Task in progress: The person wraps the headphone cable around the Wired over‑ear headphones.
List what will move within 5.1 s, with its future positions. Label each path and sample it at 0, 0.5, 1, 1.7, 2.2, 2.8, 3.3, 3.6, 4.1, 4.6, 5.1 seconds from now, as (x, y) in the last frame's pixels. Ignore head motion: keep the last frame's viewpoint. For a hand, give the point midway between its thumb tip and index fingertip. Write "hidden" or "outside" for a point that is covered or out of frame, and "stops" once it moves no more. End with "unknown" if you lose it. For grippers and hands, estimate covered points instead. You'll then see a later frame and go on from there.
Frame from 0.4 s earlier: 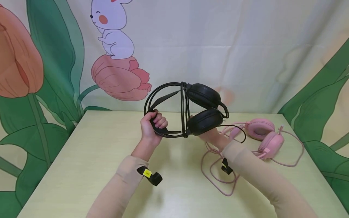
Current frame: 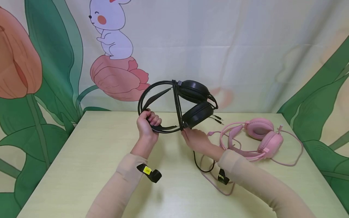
black wired over-ear headphones: (179, 106) (174, 108) (166, 109) (160, 110) (155, 110) (150, 107) (146, 114) (149, 115) (161, 121) (169, 126) (175, 132)
left hand: (149, 113) (146, 115) (140, 115) (135, 114) (132, 113) (126, 110) (125, 113) (128, 113) (138, 116) (144, 118) (147, 123)
right hand: (179, 130) (174, 136) (173, 142) (180, 131) (183, 128) (192, 118) (202, 97) (203, 86) (207, 80) (210, 78) (211, 82)

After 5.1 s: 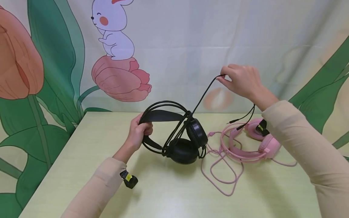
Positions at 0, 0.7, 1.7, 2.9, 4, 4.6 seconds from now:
black wired over-ear headphones: (177, 132) (186, 135) (191, 114) (178, 99) (162, 98) (161, 102)
left hand: (149, 123) (152, 124) (156, 113) (147, 106) (135, 104) (134, 106)
right hand: (212, 82) (207, 91) unknown

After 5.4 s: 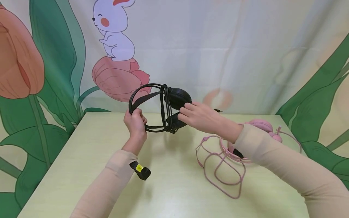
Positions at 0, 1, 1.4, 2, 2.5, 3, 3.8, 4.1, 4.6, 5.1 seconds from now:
black wired over-ear headphones: (164, 108) (179, 119) (180, 120) (177, 121) (178, 122) (176, 122) (176, 123) stops
left hand: (140, 111) (152, 120) (153, 121) (151, 123) (151, 125) stops
right hand: (180, 114) (178, 117) (180, 117) (177, 122) (180, 125) (177, 128) (174, 133) stops

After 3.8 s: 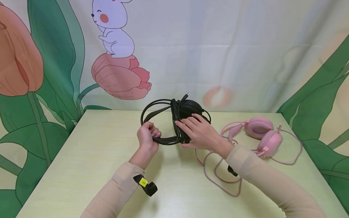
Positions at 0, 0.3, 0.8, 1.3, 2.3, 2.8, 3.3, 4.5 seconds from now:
black wired over-ear headphones: (176, 121) (176, 122) (175, 122) (174, 122) (171, 118) (168, 117) (165, 120) (161, 121)
left hand: (150, 125) (151, 125) (150, 125) (151, 125) (140, 125) (139, 131) (141, 137) (144, 142)
right hand: (174, 131) (174, 132) (174, 134) (174, 133) (170, 128) (166, 125) (161, 127) (154, 127)

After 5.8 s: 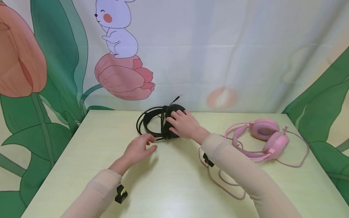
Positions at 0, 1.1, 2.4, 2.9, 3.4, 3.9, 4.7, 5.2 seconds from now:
pink wired over-ear headphones: (257, 140) (257, 140) (257, 140) (257, 139) (258, 140) (255, 141) (241, 131) (235, 124)
left hand: (154, 139) (164, 144) (167, 150) (160, 144) (156, 142) (153, 138) (156, 138) (159, 138)
right hand: (166, 122) (196, 126) (235, 146) (233, 153) (233, 154) (228, 150) (219, 142) (214, 138)

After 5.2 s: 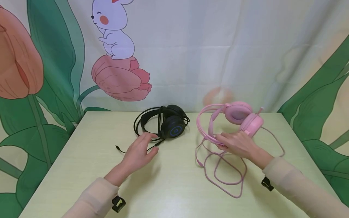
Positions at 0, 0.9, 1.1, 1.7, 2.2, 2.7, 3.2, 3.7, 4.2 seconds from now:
pink wired over-ear headphones: (231, 124) (217, 123) (214, 123) (206, 127) (201, 130) (200, 131) (200, 130) (200, 132) (198, 132)
left hand: (156, 138) (173, 135) (173, 131) (176, 129) (177, 132) (177, 135) (174, 135) (172, 131) (169, 130)
right hand: (210, 138) (201, 140) (200, 141) (193, 145) (192, 147) (190, 148) (189, 148) (184, 150) (182, 152)

